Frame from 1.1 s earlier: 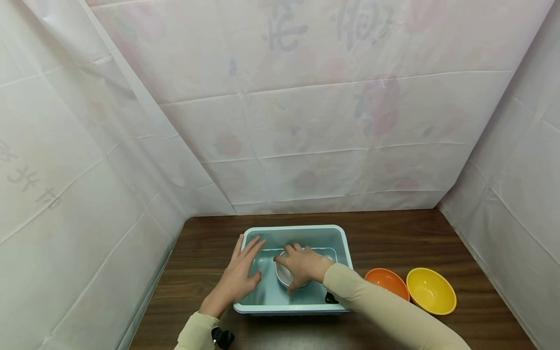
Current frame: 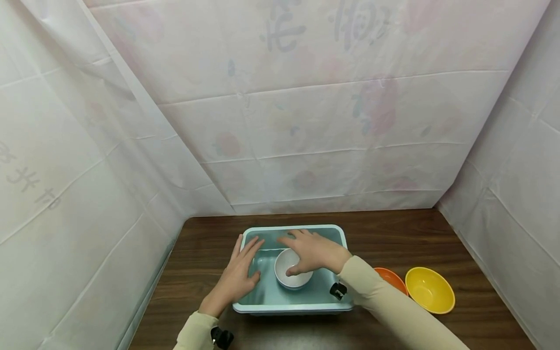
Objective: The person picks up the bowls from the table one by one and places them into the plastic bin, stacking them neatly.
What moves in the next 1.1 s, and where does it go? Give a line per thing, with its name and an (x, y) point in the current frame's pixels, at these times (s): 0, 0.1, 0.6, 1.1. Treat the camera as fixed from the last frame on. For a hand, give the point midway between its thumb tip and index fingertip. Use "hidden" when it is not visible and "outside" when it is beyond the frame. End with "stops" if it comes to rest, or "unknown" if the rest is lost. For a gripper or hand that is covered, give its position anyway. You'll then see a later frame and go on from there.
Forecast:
right hand: (274, 258) (275, 256) (288, 245) (313, 248)

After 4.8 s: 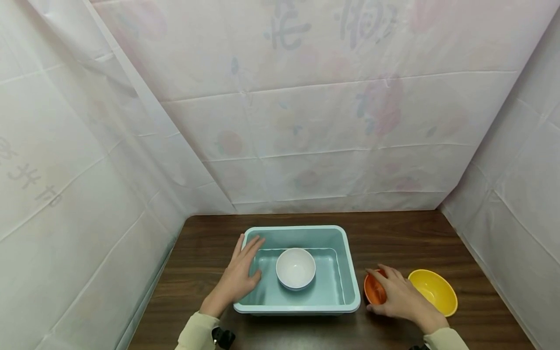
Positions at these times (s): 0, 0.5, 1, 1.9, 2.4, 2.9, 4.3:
orange bowl: (386, 292) (385, 290) (384, 284) (382, 265) (381, 257) (378, 247) (342, 235)
right hand: (360, 292) (359, 292) (358, 284) (357, 264) (355, 256) (353, 246) (316, 236)

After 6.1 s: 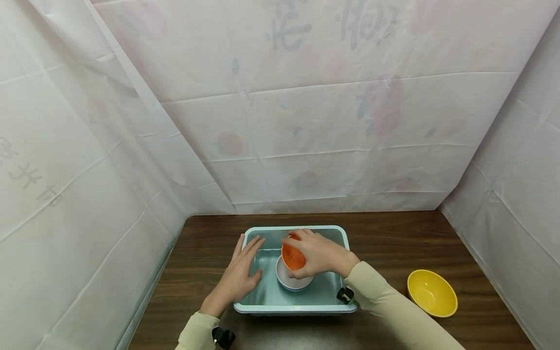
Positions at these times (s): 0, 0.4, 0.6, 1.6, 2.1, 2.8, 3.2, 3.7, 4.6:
orange bowl: (301, 254) (299, 259) (299, 260) (296, 266) stops
right hand: (278, 259) (276, 264) (275, 266) (272, 271) (272, 273) (273, 276) (274, 274) (281, 265) (316, 250)

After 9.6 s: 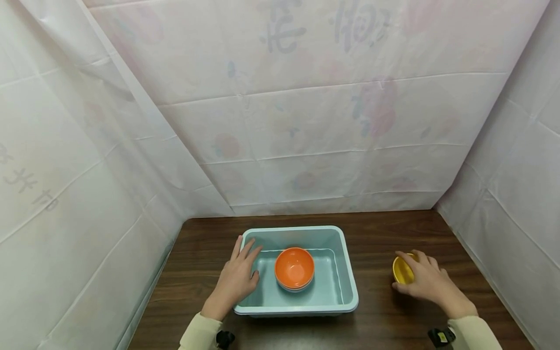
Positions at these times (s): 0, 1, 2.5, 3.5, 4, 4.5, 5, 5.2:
yellow bowl: (416, 275) (394, 253) (352, 230) (323, 236) (312, 241) (305, 249) (298, 257) (297, 260)
right hand: (389, 269) (367, 251) (325, 230) (297, 238) (288, 246) (281, 254) (275, 265) (273, 269)

